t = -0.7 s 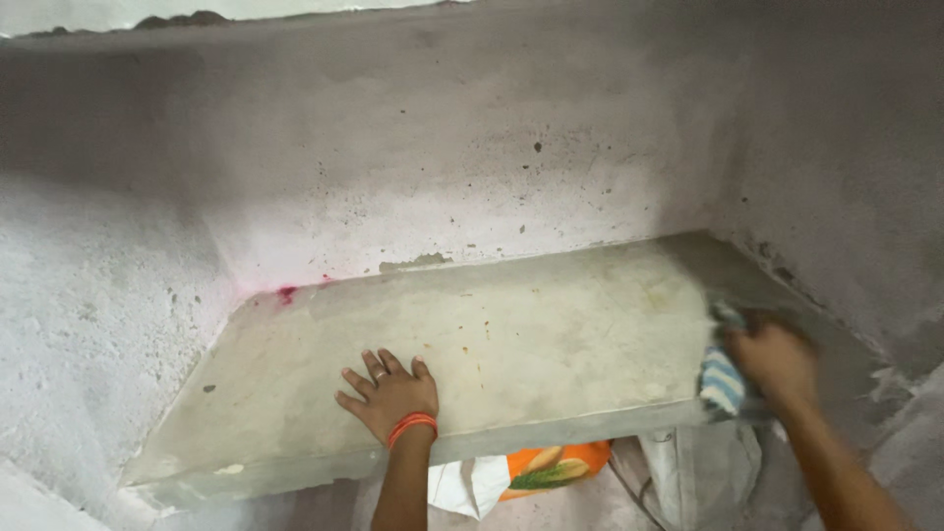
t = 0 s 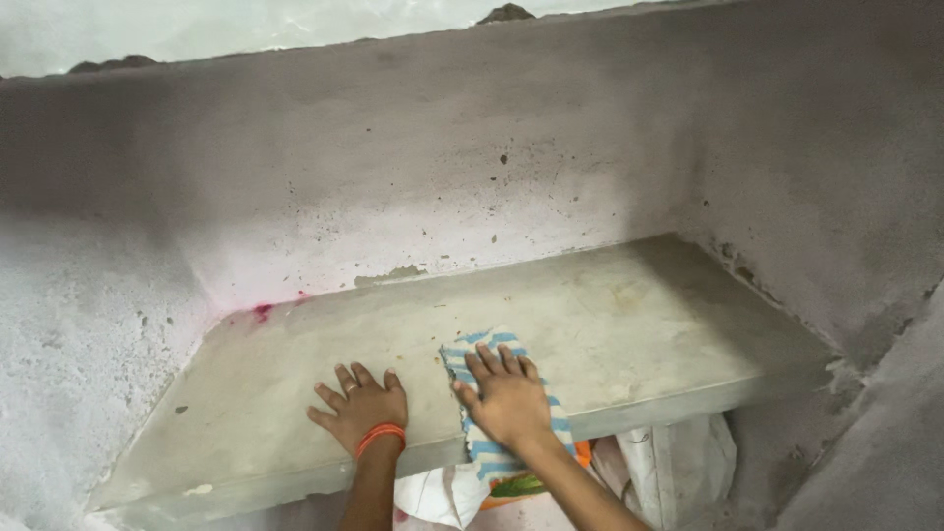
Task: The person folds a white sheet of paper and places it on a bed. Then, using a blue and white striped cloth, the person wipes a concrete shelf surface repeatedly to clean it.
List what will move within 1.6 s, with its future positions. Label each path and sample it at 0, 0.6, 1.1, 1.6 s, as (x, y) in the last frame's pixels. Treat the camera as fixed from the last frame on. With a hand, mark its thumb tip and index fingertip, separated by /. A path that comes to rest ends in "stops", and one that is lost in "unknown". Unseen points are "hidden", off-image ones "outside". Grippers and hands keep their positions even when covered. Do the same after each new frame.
blue and white striped cloth: (504, 401) (732, 350) (484, 365) (512, 327)
left hand: (386, 375)/(349, 364) (390, 368)/(354, 355) (389, 362)/(352, 348) (390, 355)/(357, 336)
right hand: (463, 384)/(480, 352) (702, 316)/(728, 294) (440, 344)/(452, 316) (468, 306)/(476, 287)

